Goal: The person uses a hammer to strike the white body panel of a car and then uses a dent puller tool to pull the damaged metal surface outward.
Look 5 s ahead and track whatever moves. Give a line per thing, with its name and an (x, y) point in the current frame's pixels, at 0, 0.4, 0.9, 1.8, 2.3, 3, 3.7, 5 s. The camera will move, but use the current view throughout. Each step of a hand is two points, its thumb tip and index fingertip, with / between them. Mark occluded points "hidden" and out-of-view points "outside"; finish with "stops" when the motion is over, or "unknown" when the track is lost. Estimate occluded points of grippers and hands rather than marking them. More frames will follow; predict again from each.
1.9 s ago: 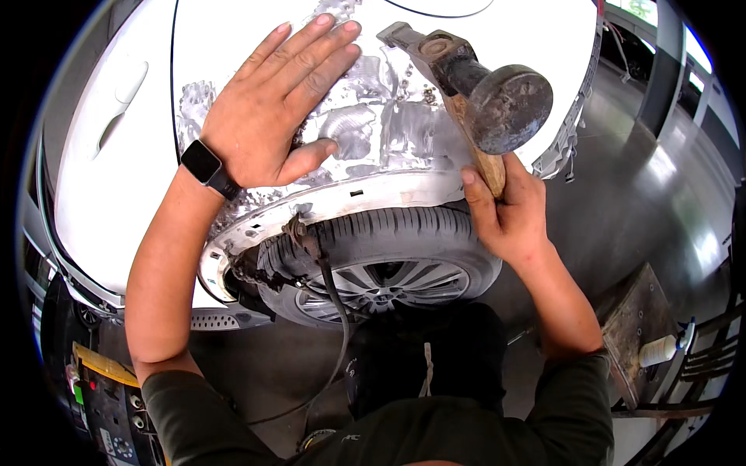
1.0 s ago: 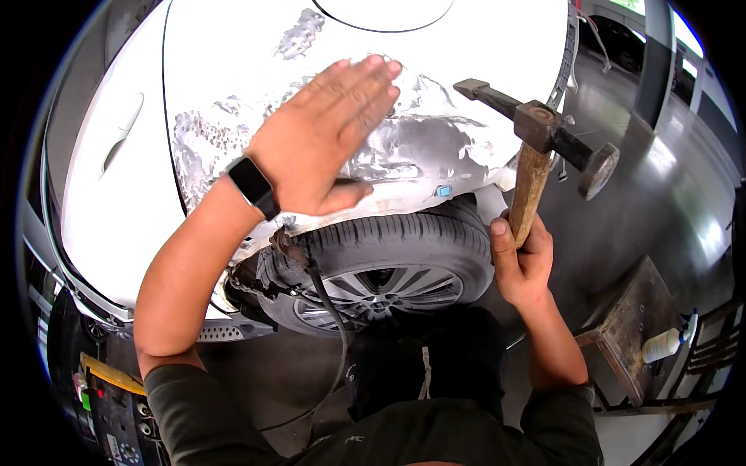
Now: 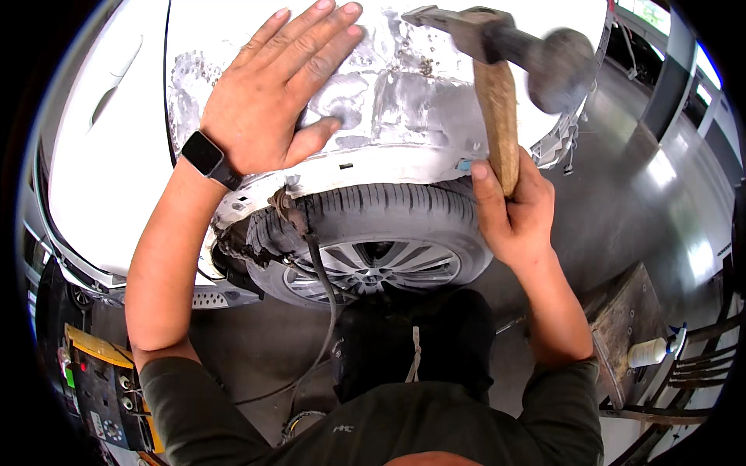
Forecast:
wooden-handled body hammer: (495, 91) (495, 127) (496, 107) (508, 121) (525, 131) (559, 178) (539, 300) (534, 293)
left hand: (330, 119)/(350, 28) (332, 117)/(349, 23) (270, 73)/outside (224, 152)/(213, 75) (230, 186)/(212, 107) (232, 187)/(204, 121) (234, 169)/(211, 101) (300, 46)/outside
right hand: (475, 166)/(490, 169) (465, 187)/(480, 178) (472, 175)/(485, 168) (479, 181)/(486, 180) (477, 187)/(482, 191) (505, 218)/(505, 227) (521, 312)/(522, 318) (510, 299)/(508, 304)

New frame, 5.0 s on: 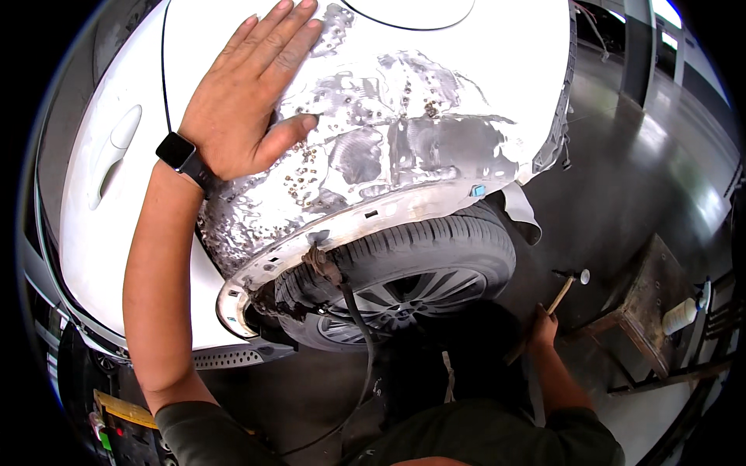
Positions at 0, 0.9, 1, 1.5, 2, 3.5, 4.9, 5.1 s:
wooden-handled body hammer: (562, 292) (569, 289) (569, 293) (574, 296) (566, 263) (564, 162) (539, 125) (496, 131)
left hand: (306, 107)/(334, 19) (481, 119)/(494, 57) (490, 130)/(506, 65) (379, 115)/(408, 34) (446, 145)/(500, 74) (432, 165)/(485, 109) (362, 161)/(403, 74) (337, 159)/(357, 69)
right hand: (540, 304)/(539, 309) (546, 298)/(544, 302) (547, 302)/(545, 306) (552, 303)/(551, 307) (544, 279)/(546, 286) (554, 221)/(548, 216) (522, 184)/(527, 178) (502, 187)/(511, 178)

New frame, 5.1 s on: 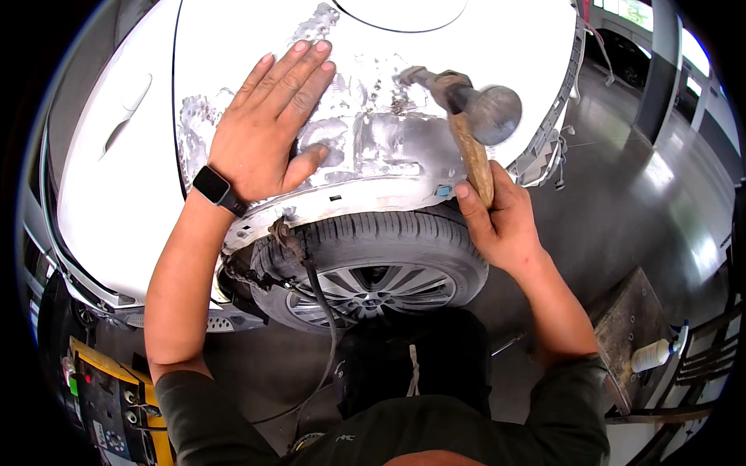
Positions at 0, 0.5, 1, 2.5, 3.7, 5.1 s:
wooden-handled body hammer: (466, 134) (444, 137) (452, 142) (426, 232) (437, 230) (418, 210)
right hand: (463, 188)/(477, 182) (448, 196)/(461, 180) (440, 199)/(450, 197) (403, 266)/(413, 241) (401, 252)/(413, 230) (401, 261)/(411, 240)

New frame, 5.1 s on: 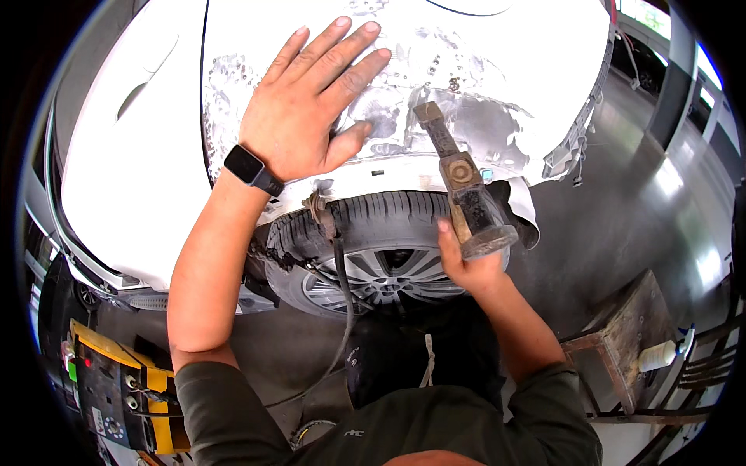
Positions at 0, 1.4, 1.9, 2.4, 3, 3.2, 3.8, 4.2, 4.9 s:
wooden-handled body hammer: (462, 192) (493, 240) (623, 295) (643, 299) (628, 350) stops
right hand: (434, 245)/(447, 224) (462, 255)/(468, 250) (603, 323)/(611, 321) (638, 320)/(644, 316) (587, 319)/(596, 308) (556, 317)/(566, 306) (480, 344)/(475, 352) (471, 341)/(466, 350) (492, 358)/(485, 365)

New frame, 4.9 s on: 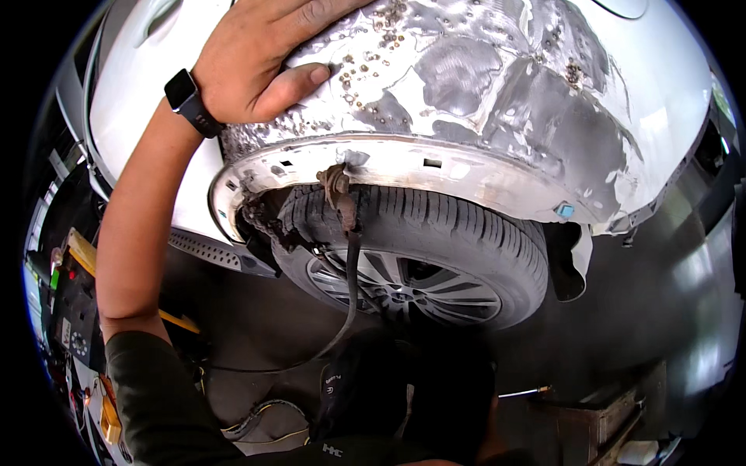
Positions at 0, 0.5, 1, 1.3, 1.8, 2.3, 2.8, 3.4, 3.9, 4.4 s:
slide-hammer dent puller: (508, 395) (499, 385) (451, 446) outside outside outside outside outside outside outside
left hand: (326, 67)/outside (303, 126)/(386, 85) (287, 159)/(337, 102) (250, 438)/(249, 440) outside unknown
right hand: (481, 397)/(471, 402) (503, 369)/(488, 369) (482, 411)/(467, 422) (291, 446)/outside (282, 422)/outside outside outside outside outside outside

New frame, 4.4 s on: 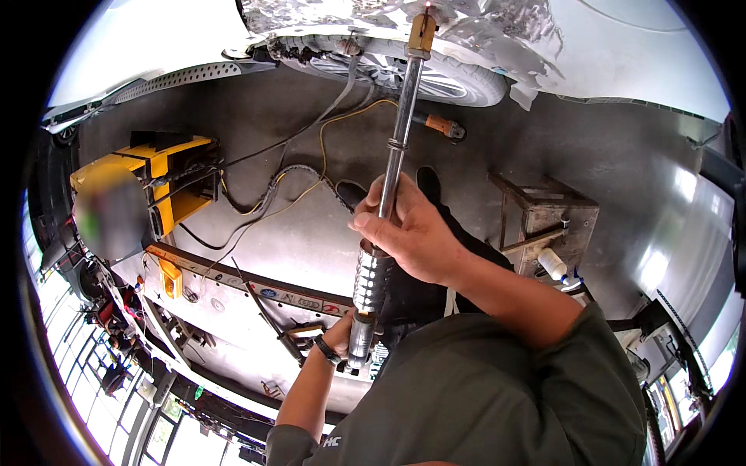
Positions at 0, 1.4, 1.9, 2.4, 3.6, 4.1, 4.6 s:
slide-hammer dent puller: (386, 206) (393, 201) (393, 201) (390, 195) (396, 198) (394, 193) (388, 195)
left hand: (364, 311)/(376, 318) (362, 289)/(379, 303) (366, 302)/(380, 313) (339, 298)/(334, 282) (366, 295)/(381, 303) (343, 292)/(337, 282) (364, 286)/(382, 295)
right hand: (359, 224)/(372, 218) (369, 212)/(381, 200) (358, 196)/(358, 199) (365, 198)/(369, 183) (363, 192)/(364, 189) (372, 198)/(374, 181) (364, 206)/(377, 194)

